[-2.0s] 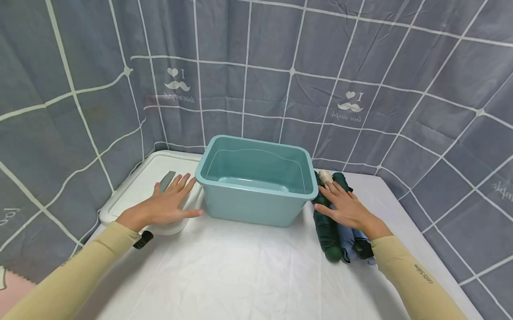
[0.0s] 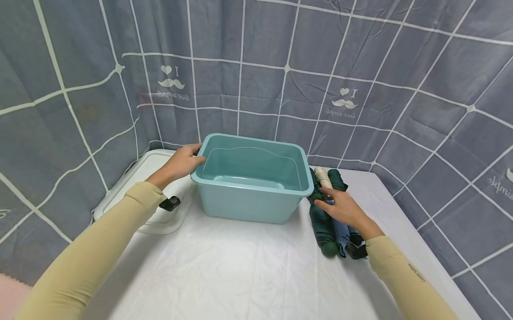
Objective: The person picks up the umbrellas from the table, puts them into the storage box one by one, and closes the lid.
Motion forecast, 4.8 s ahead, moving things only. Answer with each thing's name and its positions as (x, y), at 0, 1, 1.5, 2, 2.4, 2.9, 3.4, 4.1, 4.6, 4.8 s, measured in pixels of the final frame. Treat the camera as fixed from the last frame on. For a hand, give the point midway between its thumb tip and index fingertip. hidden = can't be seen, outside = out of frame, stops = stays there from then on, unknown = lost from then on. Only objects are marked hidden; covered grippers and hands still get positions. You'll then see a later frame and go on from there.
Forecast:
dark green folded umbrella: (323, 228) (323, 228) (323, 228) (323, 228) (323, 229) (320, 230) (319, 229) (320, 218) (334, 190) (335, 181)
right hand: (315, 195) (318, 203) (313, 210) (313, 213) (310, 213) (307, 214) (307, 211) (311, 200) (325, 171) (326, 163)

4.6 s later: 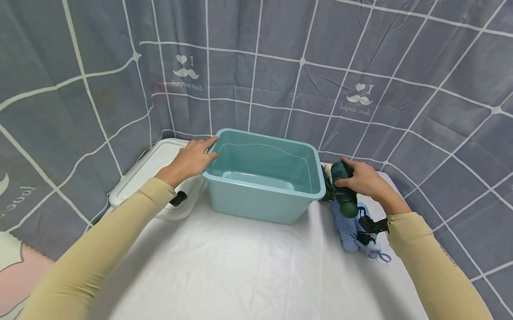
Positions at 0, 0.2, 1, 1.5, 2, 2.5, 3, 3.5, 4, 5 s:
dark green folded umbrella: (344, 188) (345, 179) (307, 156) (282, 153) (262, 157) (249, 166) (241, 171) (233, 172) (229, 173) (228, 172)
right hand: (336, 169) (338, 160) (299, 138) (274, 137) (254, 142) (239, 155) (229, 166) (220, 169) (217, 172) (228, 164)

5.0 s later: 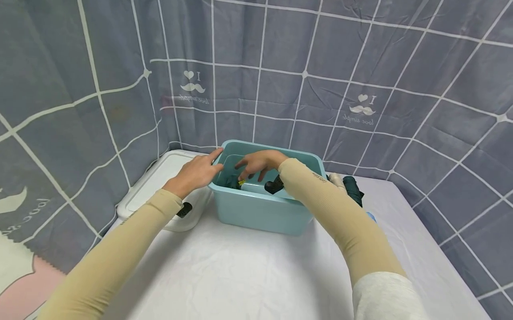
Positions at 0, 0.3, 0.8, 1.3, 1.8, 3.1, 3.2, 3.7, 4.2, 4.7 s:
right hand: (233, 174) (243, 173) (263, 169) (282, 169) (305, 169) (344, 187) (345, 190) (350, 198) (350, 206) (349, 212)

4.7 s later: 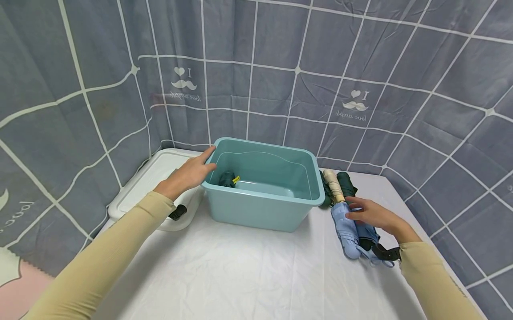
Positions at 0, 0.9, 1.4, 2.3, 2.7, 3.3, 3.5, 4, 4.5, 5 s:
pale lavender-blue folded umbrella: (345, 230) (344, 231) (342, 233) (339, 232) (338, 232) (342, 228) (343, 225) (346, 211) (344, 195) (337, 181)
right hand: (342, 208) (341, 214) (337, 216) (332, 216) (333, 215) (336, 213) (338, 209) (340, 195) (339, 178) (334, 163)

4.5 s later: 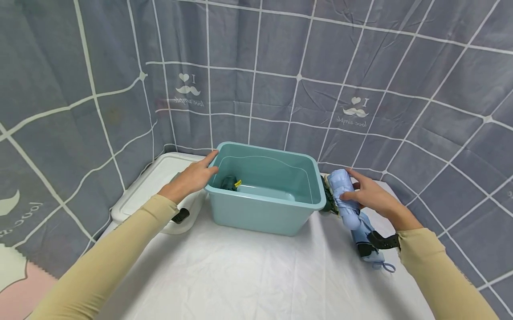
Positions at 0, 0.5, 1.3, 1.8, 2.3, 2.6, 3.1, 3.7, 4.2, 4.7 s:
pale lavender-blue folded umbrella: (345, 198) (338, 184) (319, 167) (303, 163) (287, 165) (280, 167) (265, 171) (255, 178) (251, 183) (249, 186)
right hand: (340, 182) (334, 167) (316, 151) (299, 147) (281, 150) (273, 153) (257, 160) (245, 168) (240, 180) (237, 186)

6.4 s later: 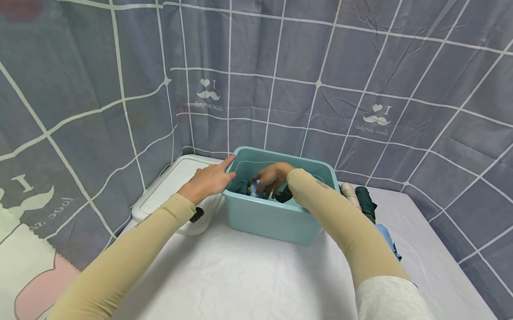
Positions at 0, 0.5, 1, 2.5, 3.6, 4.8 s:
right hand: (251, 187) (257, 184) (269, 181) (331, 178) (362, 193) (374, 216)

